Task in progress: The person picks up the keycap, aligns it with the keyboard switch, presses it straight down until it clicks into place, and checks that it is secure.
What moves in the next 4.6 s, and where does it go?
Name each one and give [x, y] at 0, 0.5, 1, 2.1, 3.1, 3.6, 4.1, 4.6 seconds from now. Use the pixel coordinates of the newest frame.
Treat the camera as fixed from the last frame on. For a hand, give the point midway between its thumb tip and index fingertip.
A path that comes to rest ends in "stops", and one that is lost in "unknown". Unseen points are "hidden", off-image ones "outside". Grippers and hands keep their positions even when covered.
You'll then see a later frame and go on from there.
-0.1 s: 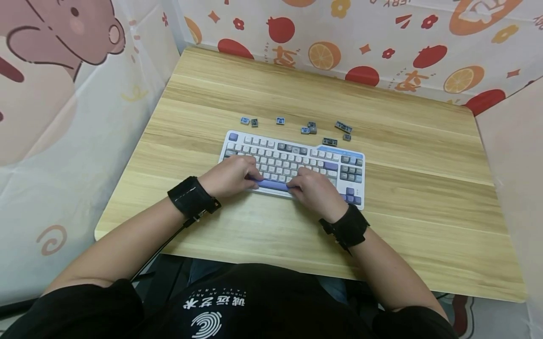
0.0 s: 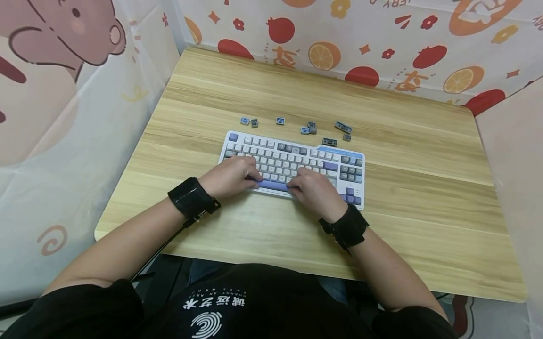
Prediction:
left hand: [246, 186] [247, 185] [246, 184] [244, 182] [245, 183] [246, 175] [228, 120] [232, 121]

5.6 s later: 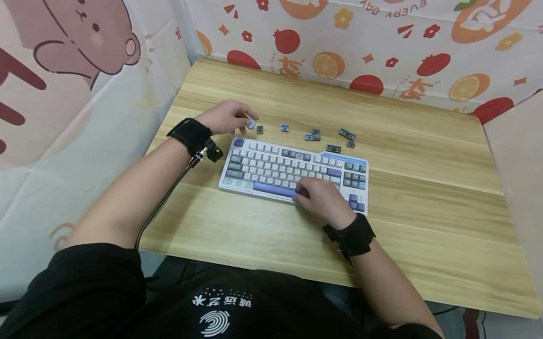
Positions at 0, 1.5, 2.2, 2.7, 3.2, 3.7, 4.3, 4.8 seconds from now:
light blue keycap: [251, 123] [282, 172] [272, 181] [253, 179] [236, 178] [238, 181] [239, 180] hidden
left hand: [239, 120] [268, 170] [267, 186] [238, 174] [223, 179] [225, 183] stops
right hand: [280, 197] [268, 174] [260, 189] [262, 192] [264, 193] [264, 197] stops

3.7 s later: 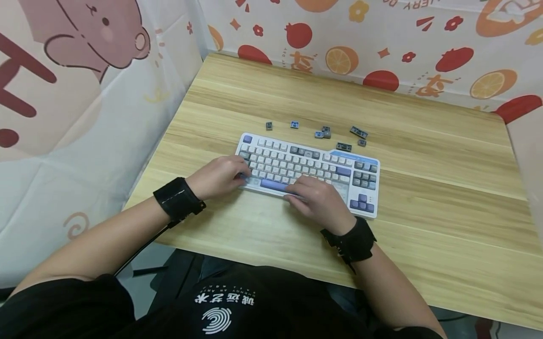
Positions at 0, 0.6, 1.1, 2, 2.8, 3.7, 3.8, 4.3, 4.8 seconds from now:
right hand: [270, 196] [270, 196] [268, 197] [268, 199] [284, 195] [302, 168] [310, 155] [311, 135] [312, 139]

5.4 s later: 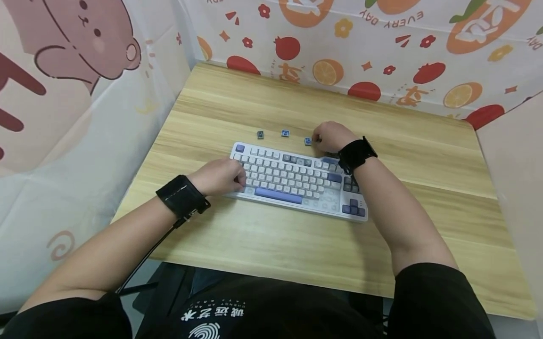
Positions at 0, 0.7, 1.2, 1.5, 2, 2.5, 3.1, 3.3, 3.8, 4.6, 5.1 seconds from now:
small gray keycap: [316, 142] [328, 147] [334, 169] [335, 175] [335, 179] [338, 191] [339, 198] [341, 205] [338, 204] [333, 210] [332, 209]
left hand: [226, 191] [228, 190] [230, 190] [229, 189] [231, 189] [229, 192] [228, 194] [229, 195] [233, 195] [302, 215] [314, 212]
right hand: [302, 144] [306, 152] [312, 166] [313, 172] [313, 179] [313, 189] [316, 198] [317, 207] [316, 201] [315, 214] [318, 209]

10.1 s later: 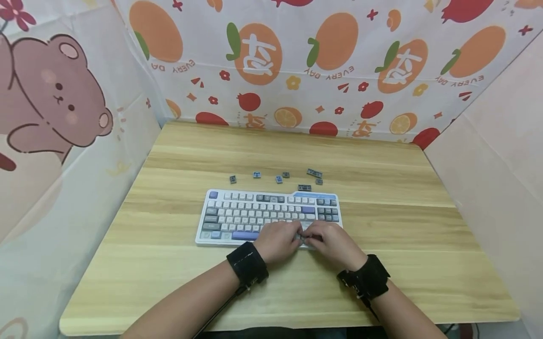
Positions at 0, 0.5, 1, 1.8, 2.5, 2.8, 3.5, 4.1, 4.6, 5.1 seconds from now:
right hand: [288, 240] [289, 240] [297, 233] [290, 241] [290, 241] [290, 240] [289, 239] [289, 238] [292, 233] [291, 238]

